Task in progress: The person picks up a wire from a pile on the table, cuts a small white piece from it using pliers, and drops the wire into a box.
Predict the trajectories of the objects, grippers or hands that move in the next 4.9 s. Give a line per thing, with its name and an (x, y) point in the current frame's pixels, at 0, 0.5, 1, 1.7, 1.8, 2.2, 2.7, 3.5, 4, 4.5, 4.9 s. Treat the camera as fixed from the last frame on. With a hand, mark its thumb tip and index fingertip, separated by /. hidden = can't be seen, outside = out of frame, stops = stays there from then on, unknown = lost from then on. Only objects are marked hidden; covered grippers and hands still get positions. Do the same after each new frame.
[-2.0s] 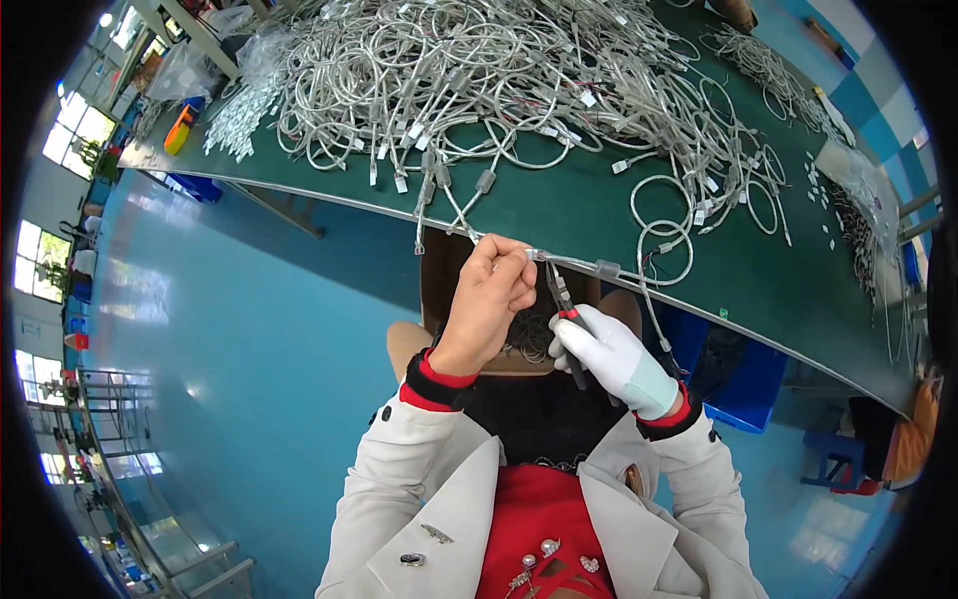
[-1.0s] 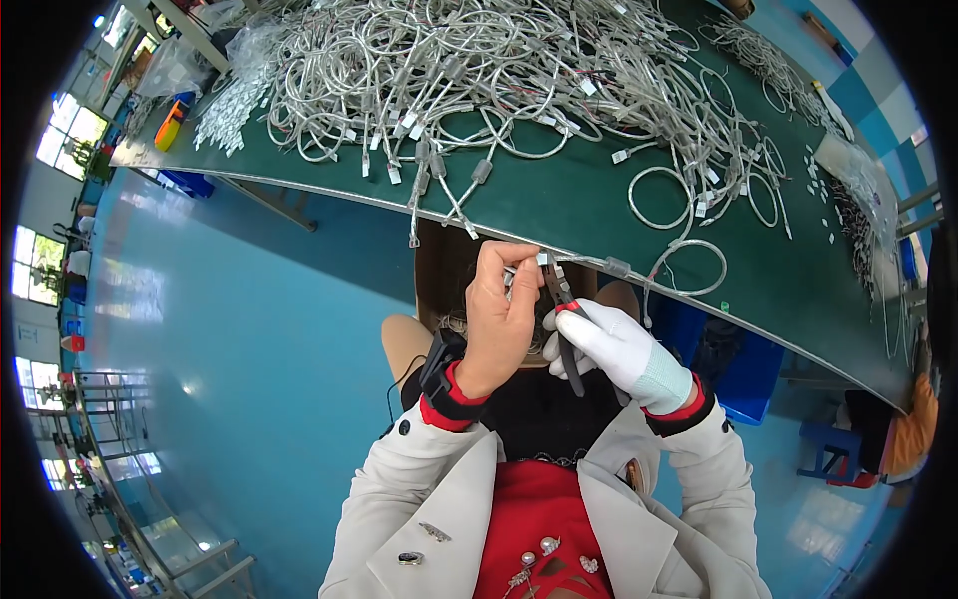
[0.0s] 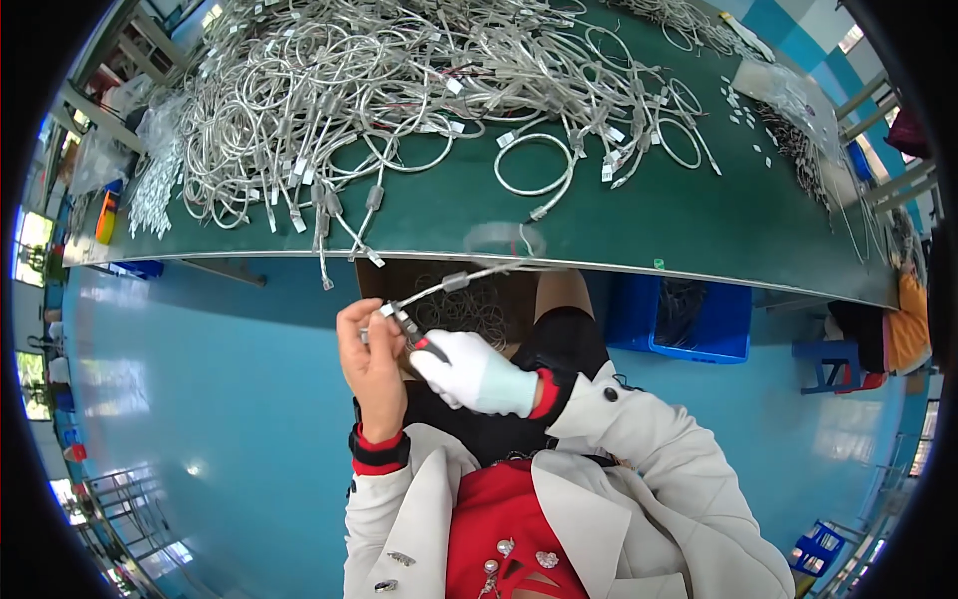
red and black cutting pliers: (418, 341) (425, 344) (461, 339) (492, 366) (500, 357) (540, 355) (530, 292) (511, 302) stops
looped silver wire: (545, 192) (545, 192) (545, 192) (545, 192) (545, 192) (562, 194) (529, 193) (542, 228) (549, 231) (557, 228) (560, 226)
small white piece: (388, 310) (343, 331) hidden hidden hidden hidden hidden hidden hidden hidden hidden
small white piece: hidden hidden hidden hidden hidden hidden (463, 238) (466, 266) (473, 270) (476, 267) (481, 267)
left hand: (381, 316)/(380, 304) (332, 337)/(337, 328) (199, 177)/(169, 181) (569, 179)/(564, 158) (589, 185)/(582, 165) (555, 173)/(546, 161) (451, 240)/(460, 232) (450, 268)/(459, 267) (456, 274)/(465, 278) (460, 270)/(472, 272) (462, 271)/(474, 271)
right hand: (418, 356)/(431, 368) (425, 355)/(425, 370) (462, 350)/(459, 362) (483, 378)/(482, 385) (493, 375)/(490, 381) (538, 381)/(522, 374) (532, 321)/(519, 312) (508, 328)/(503, 322) (507, 325)/(499, 324) (512, 320)/(501, 320) (513, 314)/(504, 321)

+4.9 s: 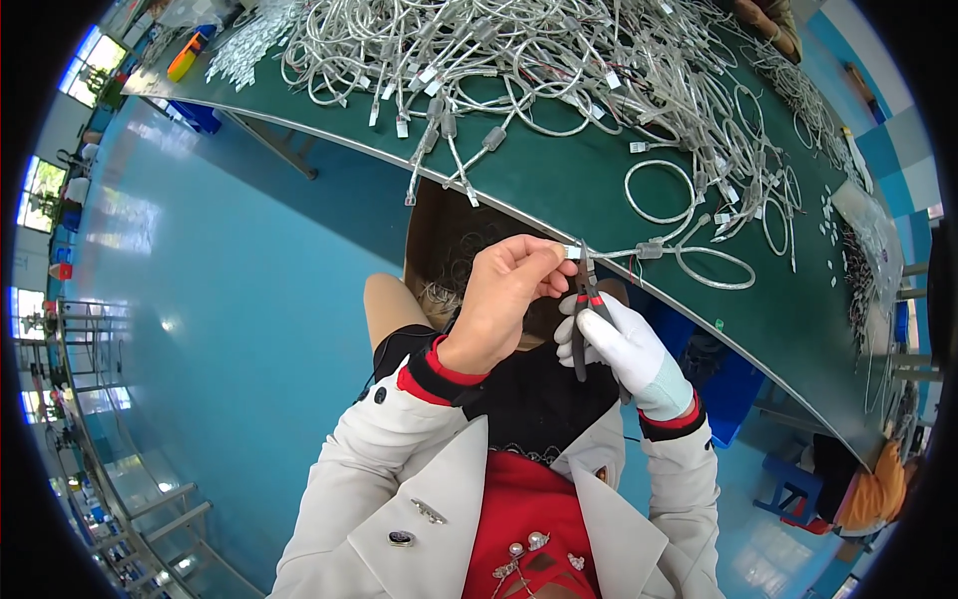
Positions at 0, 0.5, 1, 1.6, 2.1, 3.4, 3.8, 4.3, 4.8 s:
red and black cutting pliers: (588, 298) (591, 298) (593, 301) (624, 252) (712, 279) (779, 246) (676, 250) (647, 261) (648, 257)
looped silver wire: hidden hidden hidden hidden hidden (655, 181) (660, 183) (676, 185) (679, 188)
small white piece: (573, 253) (575, 252) (578, 254) (555, 190) hidden hidden hidden hidden hidden
small white piece: hidden hidden hidden hidden hidden (580, 180) (591, 181) (622, 195) (629, 204)
left hand: (555, 248)/(564, 254) (558, 247)/(568, 253) (559, 250)/(568, 255) (541, 182)/(548, 184) (727, 197)/(718, 190) (559, 197)/(557, 175) (581, 193)/(575, 189) (614, 185)/(609, 197) (622, 191)/(613, 203)
right hand: (585, 311)/(567, 314) (586, 313)/(567, 312) (582, 315)/(570, 317) (620, 266)/(600, 278) (711, 305)/(682, 293) (775, 250)/(760, 224) (677, 264)/(651, 255) (640, 281)/(625, 280) (643, 277)/(628, 277)

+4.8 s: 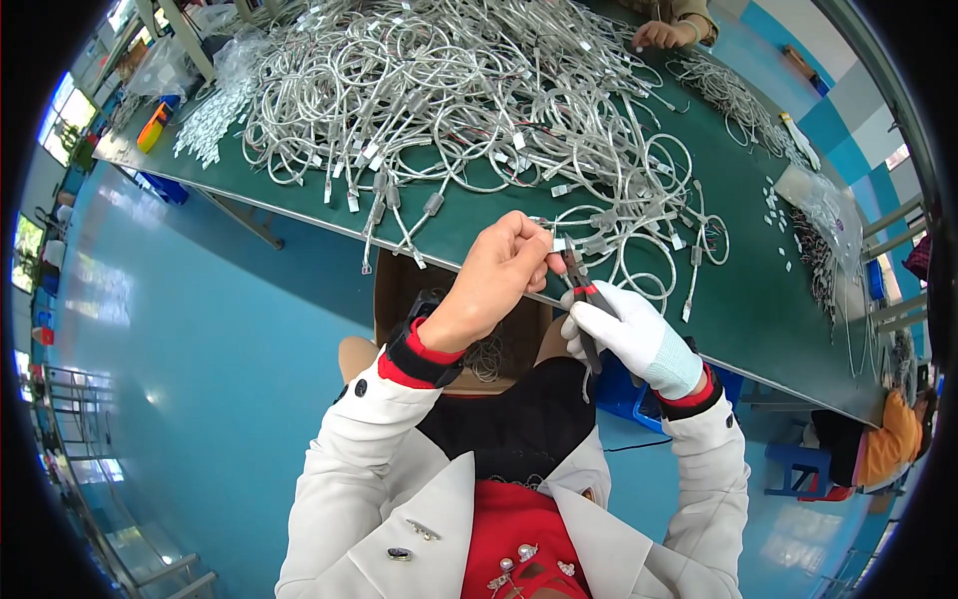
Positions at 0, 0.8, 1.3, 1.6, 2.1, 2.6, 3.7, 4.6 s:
red and black cutting pliers: (584, 289) (582, 288) (585, 290) (580, 279) (587, 268) (573, 286) stops
looped silver wire: (599, 244) (599, 244) (599, 244) (599, 244) (599, 244) (602, 218) (607, 229) (605, 233)
left hand: (550, 234)/(544, 246) (550, 234)/(546, 245) (554, 234)/(549, 245) (539, 220)/(540, 231) (510, 258)/(511, 251) (527, 220)/(519, 242) (542, 228)/(530, 251) (544, 231)/(534, 249)
right hand: (580, 308)/(570, 310) (576, 308)/(572, 318) (576, 312)/(581, 321) (573, 296)/(583, 306) (580, 285)/(577, 300) (571, 303)/(576, 319) (580, 300)/(568, 312) (572, 303)/(570, 315)

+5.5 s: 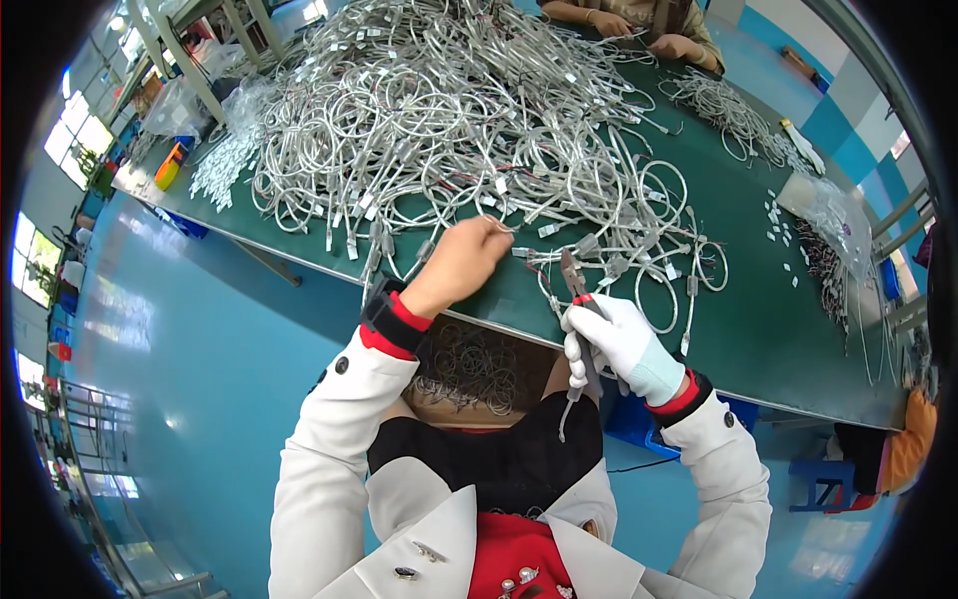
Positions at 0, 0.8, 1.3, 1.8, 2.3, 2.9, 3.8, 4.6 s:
red and black cutting pliers: (581, 299) (568, 305) (566, 311) (565, 309) (563, 312) (565, 312) (578, 239) (763, 334)
small white piece: (521, 252) (533, 255) (529, 258) (533, 265) (533, 269) (536, 269) (490, 311) hidden
left hand: (506, 245)/(508, 247) (526, 251)/(525, 247) (521, 257)/(522, 245) (524, 264)/(525, 256) (525, 268)/(524, 258) (527, 268)/(527, 257) (488, 283)/(501, 286) (680, 364)/(664, 349)
right hand: (574, 315)/(568, 331) (566, 320)/(562, 335) (567, 326)/(562, 344) (569, 325)/(555, 337) (570, 323)/(554, 335) (562, 325)/(566, 347) (560, 244)/(552, 266) (756, 342)/(742, 337)

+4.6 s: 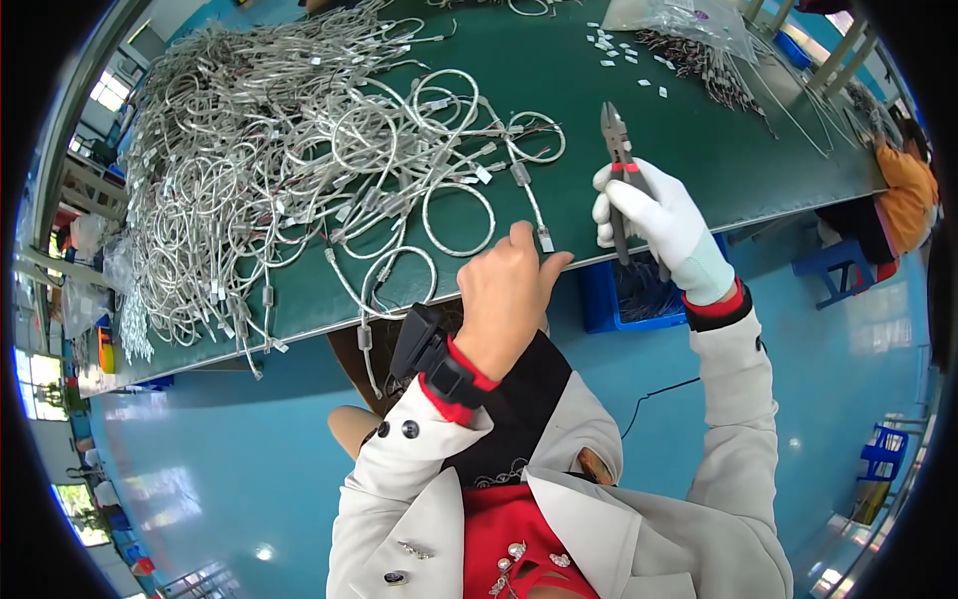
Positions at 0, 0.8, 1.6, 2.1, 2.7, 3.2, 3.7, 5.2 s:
red and black cutting pliers: (623, 168) (429, 213) (376, 224) (357, 337) (358, 348) (355, 345) (357, 341) (344, 269)
looped silver wire: (519, 174) (375, 245) (334, 263) (320, 277) (328, 283) (326, 287) hidden hidden
small white piece: (546, 241) hidden (324, 321) (302, 325) (313, 328) (317, 330) hidden hidden
left hand: (553, 252)/(525, 247) (359, 314)/(358, 318) (330, 330)/(315, 322) (296, 330)/(309, 338) (305, 333)/(318, 342) (309, 336)/(324, 345) unknown
right hand: (616, 182)/(602, 185) (426, 249)/(425, 244) (371, 242)/(375, 244) (358, 361)/(365, 352) (360, 370)/(380, 373) (358, 366)/(381, 372) (358, 362)/(379, 360) (372, 260)/(342, 247)

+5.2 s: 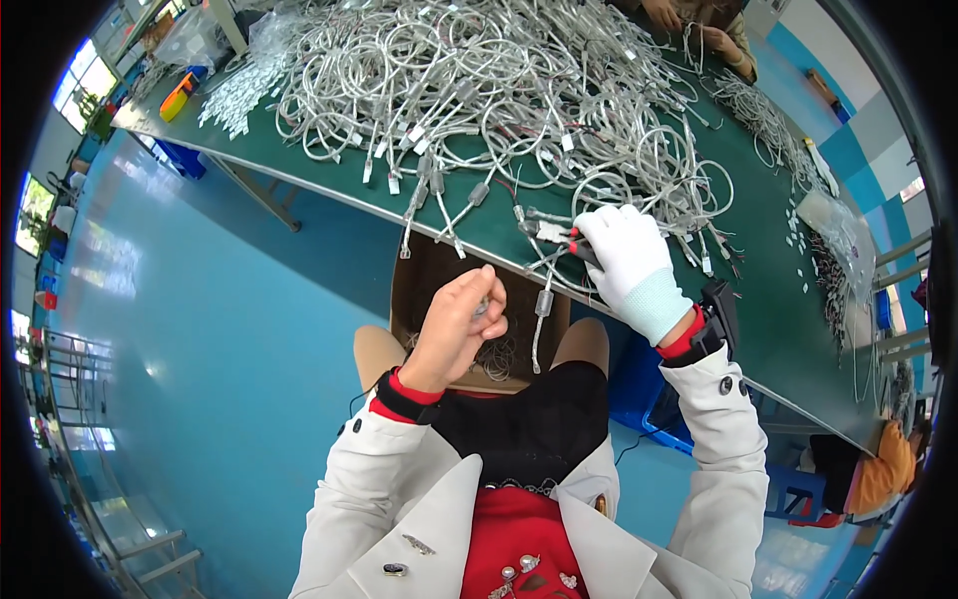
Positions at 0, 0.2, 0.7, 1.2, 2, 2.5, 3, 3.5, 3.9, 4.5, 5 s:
red and black cutting pliers: (572, 238) (629, 206) (599, 226) (732, 131) (738, 135) (731, 134) (730, 136) (730, 136) (738, 128) (779, 183) (779, 284)
looped silver wire: hidden hidden hidden hidden (699, 115) (694, 121) (695, 124) (694, 123) (692, 120) (692, 89) (498, 182)
left hand: (491, 278)/(506, 291) (513, 242)/(527, 249) (486, 199)/(500, 204) (719, 121)/(712, 115) (709, 101)/(709, 117) (703, 109)/(703, 124) (705, 112)/(702, 127) (703, 113)/(701, 127) (700, 111)/(699, 124) (697, 62)/(702, 80) (426, 107)/(456, 100)
right hand: (598, 252)/(590, 223) (623, 227)/(623, 197) (611, 242)/(615, 215) (710, 135)/(713, 138) (737, 149)/(752, 132) (734, 155)/(750, 130) (735, 158)/(749, 133) (742, 152)/(749, 132) (744, 147)/(754, 126) (775, 202)/(791, 179) (769, 287)/(787, 270)

